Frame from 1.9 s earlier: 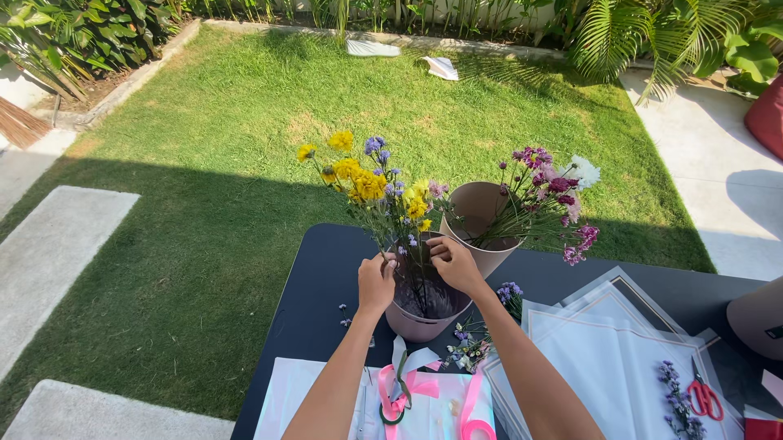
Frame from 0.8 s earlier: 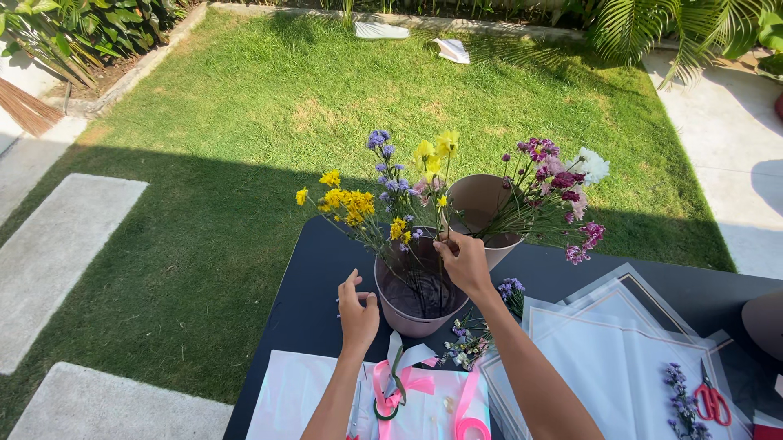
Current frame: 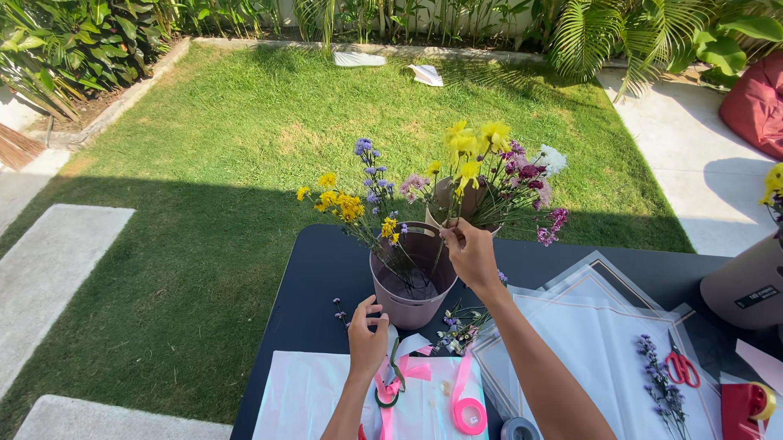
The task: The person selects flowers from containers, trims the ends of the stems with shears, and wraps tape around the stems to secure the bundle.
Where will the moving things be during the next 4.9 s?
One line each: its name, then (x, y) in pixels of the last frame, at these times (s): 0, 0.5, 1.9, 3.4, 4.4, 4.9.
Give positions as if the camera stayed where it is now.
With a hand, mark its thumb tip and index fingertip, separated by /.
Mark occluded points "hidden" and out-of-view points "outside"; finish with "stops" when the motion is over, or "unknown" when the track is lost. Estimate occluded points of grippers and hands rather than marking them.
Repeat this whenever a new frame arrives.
pale yellow flower stem: (467, 177) (369, 211) outside outside outside outside
left hand: (383, 314)/(377, 297) (399, 340)/(393, 316) outside outside outside outside
right hand: (441, 232)/(441, 238) (414, 271)/(410, 266) outside outside outside outside

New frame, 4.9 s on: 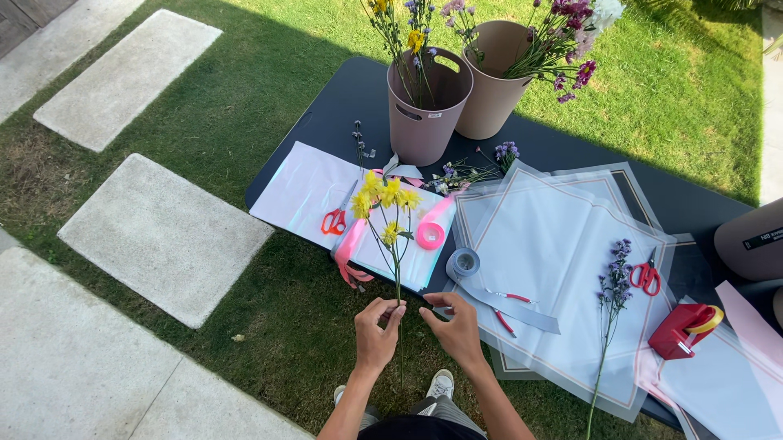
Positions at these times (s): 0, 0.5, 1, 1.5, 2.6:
pale yellow flower stem: (389, 227) (415, 228) (423, 233) (351, 239) (505, 272)
left hand: (405, 306)/(407, 303) (419, 310)/(422, 308) (426, 316)/(428, 313) (401, 289)/(403, 291) (528, 344)/(516, 350)
right hand: (421, 310)/(422, 298) (437, 274)/(435, 269) (448, 284)/(444, 281) (484, 315)/(476, 310) (539, 400)/(541, 411)

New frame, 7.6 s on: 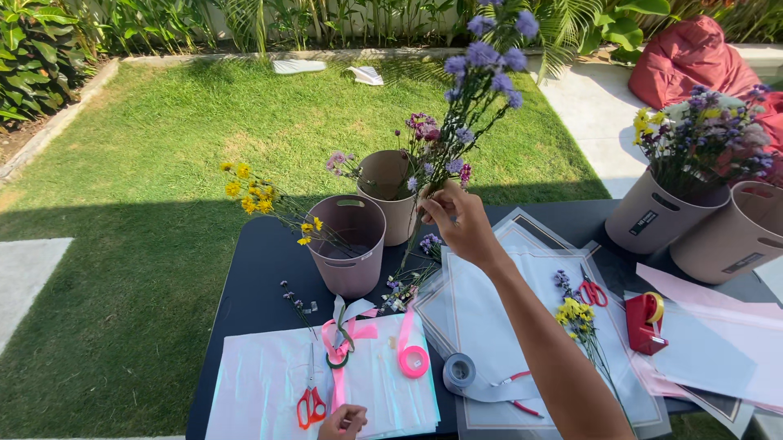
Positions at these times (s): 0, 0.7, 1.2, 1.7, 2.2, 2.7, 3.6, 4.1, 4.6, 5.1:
purple aster stem: (462, 122) (426, 390) outside outside outside outside (423, 353) outside outside outside
red-handled pruning shears: hidden (522, 394) (522, 394) (522, 394) (522, 394) (522, 394) (522, 394) (522, 394) (510, 396) (506, 403)
left hand: (361, 423)/(366, 421) outside outside outside outside outside outside outside outside outside
right hand: (426, 203)/(430, 209) outside outside outside outside outside outside outside (511, 411)/(508, 374) (518, 420)/(508, 383)

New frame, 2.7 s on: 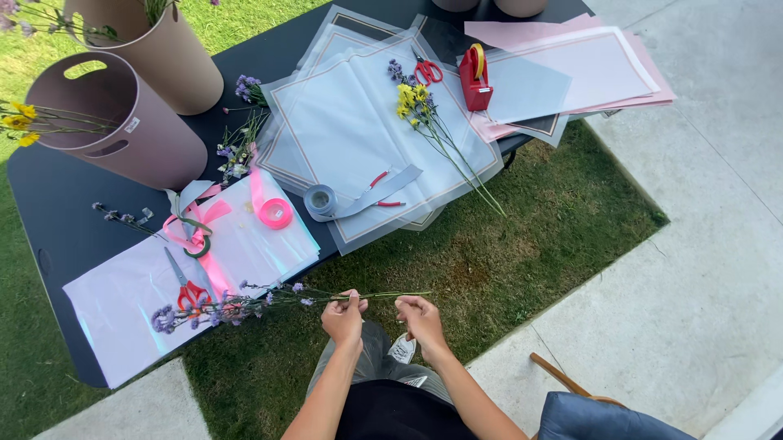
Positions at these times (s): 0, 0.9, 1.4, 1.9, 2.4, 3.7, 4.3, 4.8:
purple aster stem: (257, 303) (257, 199) (250, 289) (258, 323) (252, 309) (218, 301) (211, 324) (215, 271)
red-handled pruning shears: (379, 193) (379, 193) (379, 193) (374, 201) (374, 208) (370, 220) (374, 210) (378, 220)
left hand: (355, 293)/(352, 295) (352, 252)/(348, 246) (376, 266)/(371, 267) (378, 288)/(373, 290) (375, 283)/(371, 286) (349, 253)/(350, 259) (344, 251)/(346, 256) (325, 264)/(320, 260)
right hand: (397, 302)/(400, 298) (364, 264)/(363, 266) (395, 242)/(397, 246) (382, 213)/(370, 185) (391, 216)/(372, 192) (368, 248)/(368, 232) (378, 224)/(358, 213) (368, 228)/(386, 236)

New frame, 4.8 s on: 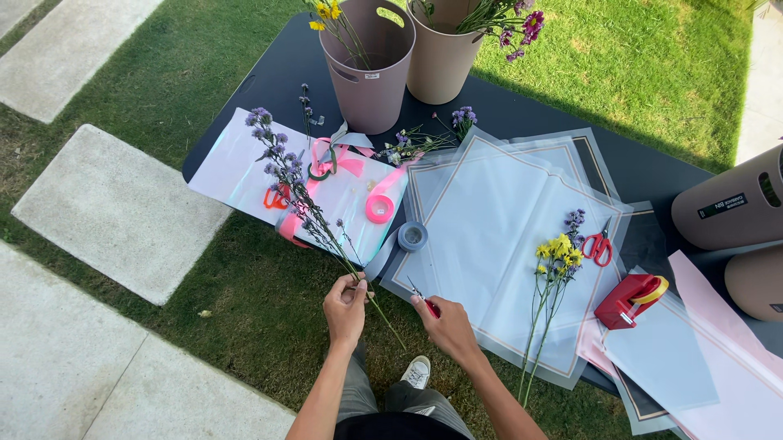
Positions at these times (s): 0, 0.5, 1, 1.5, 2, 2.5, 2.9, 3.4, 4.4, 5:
purple aster stem: (305, 205) (310, 182) (321, 175) (342, 175) (341, 171) (333, 164) (320, 174) (272, 182) (310, 167) (295, 174)
red-handled pruning shears: (427, 304) (398, 293) (392, 277) (403, 281) (404, 279) (410, 284) (413, 282) (406, 290) (416, 275) (400, 210)
left hand: (363, 283)/(364, 276) (366, 257)/(366, 255) (371, 246)/(370, 245) (381, 248)/(382, 247) (381, 252)/(381, 250) (379, 257)/(378, 257) (375, 260)/(376, 259) (369, 252)/(367, 251) (366, 245)/(368, 246) (337, 259)/(334, 260)
right hand: (414, 299)/(420, 317) (385, 294)/(409, 307) (382, 282)/(403, 298) (394, 285)/(410, 304) (393, 292)/(400, 287) (390, 297)/(395, 286) (396, 289)/(405, 284) (391, 291)/(416, 303) (405, 279)/(415, 297) (401, 225)/(406, 216)

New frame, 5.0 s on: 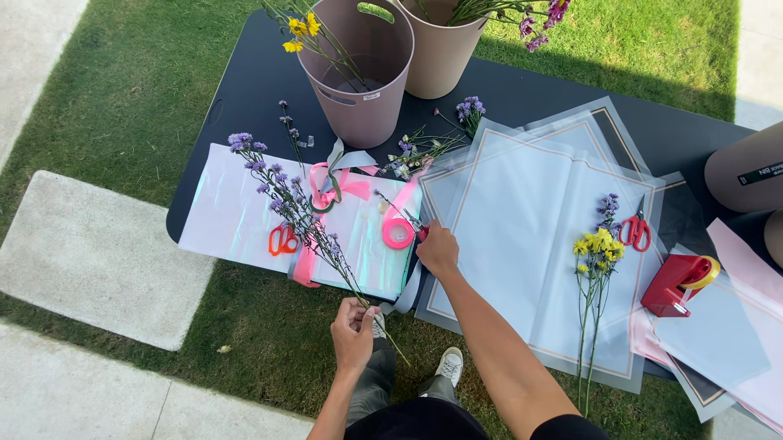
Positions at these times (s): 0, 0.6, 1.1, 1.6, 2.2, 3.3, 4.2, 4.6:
purple aster stem: (303, 222) (319, 208) (385, 199) (391, 196) (325, 255) (346, 230) (331, 217) (335, 215)
red-handled pruning shears: (423, 233) (429, 270) (429, 293) (472, 319) (468, 338) (456, 316) (474, 221) (468, 226)
left hand: (371, 308)/(368, 310) (366, 303)/(366, 306) (409, 307)/(408, 308) (436, 303)/(433, 294) (444, 308)/(441, 308) (433, 288)/(436, 289) (381, 304)/(383, 313) (378, 297)/(381, 302)
right hand: (425, 245)/(427, 233) (418, 276)/(425, 275) (405, 298)/(415, 290) (452, 314)/(464, 321) (457, 337)/(479, 336) (455, 320)/(468, 326) (454, 232)/(469, 233) (454, 238)/(468, 236)

